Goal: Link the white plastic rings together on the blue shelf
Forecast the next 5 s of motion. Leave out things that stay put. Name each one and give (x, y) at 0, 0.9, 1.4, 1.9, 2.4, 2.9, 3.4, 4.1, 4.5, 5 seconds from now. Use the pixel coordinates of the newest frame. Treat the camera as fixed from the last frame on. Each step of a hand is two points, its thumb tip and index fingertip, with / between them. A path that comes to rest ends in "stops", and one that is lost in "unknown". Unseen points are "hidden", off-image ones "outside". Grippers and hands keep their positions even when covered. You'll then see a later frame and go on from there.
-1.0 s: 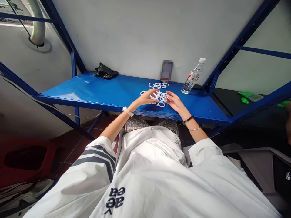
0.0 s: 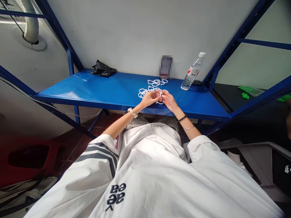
right hand: (161, 95)/(159, 91) (160, 94)/(159, 94) (160, 92)/(161, 93) (163, 90)/(161, 92) (162, 92)/(161, 91) (163, 93)/(162, 93) (163, 93)/(165, 94) (161, 93)/(161, 93) stops

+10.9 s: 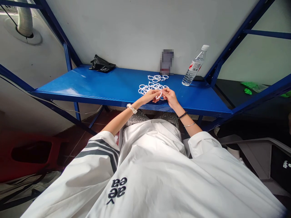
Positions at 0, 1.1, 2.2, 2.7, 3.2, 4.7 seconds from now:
left hand: (165, 91)/(160, 98) (164, 98)/(163, 96) (161, 96)/(162, 96) (161, 97)/(162, 96) (162, 97)/(162, 96) (165, 96)/(166, 94)

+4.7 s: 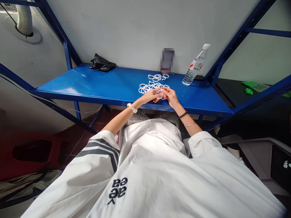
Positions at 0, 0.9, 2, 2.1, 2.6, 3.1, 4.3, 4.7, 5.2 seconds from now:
left hand: (165, 95)/(166, 93) (166, 96)/(166, 94) (166, 94)/(162, 97) (166, 94)/(162, 97) (165, 91)/(160, 97) (165, 88)/(161, 96) (164, 87)/(160, 94) (162, 86)/(159, 89) (163, 88)/(162, 86)

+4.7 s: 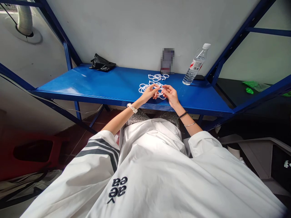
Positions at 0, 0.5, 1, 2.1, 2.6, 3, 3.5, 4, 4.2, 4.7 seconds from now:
right hand: (162, 89)/(162, 87) (163, 88)/(163, 85) (162, 88)/(162, 86) (162, 88)/(161, 87) (161, 89)/(160, 89) (159, 92)/(159, 89) (158, 93)/(160, 89) stops

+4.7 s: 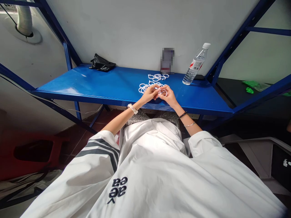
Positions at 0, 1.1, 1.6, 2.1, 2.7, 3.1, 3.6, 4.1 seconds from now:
right hand: (157, 94)/(160, 90) (157, 95)/(160, 92) (157, 96)/(160, 92) (158, 93)/(160, 90) (162, 88)/(161, 90) stops

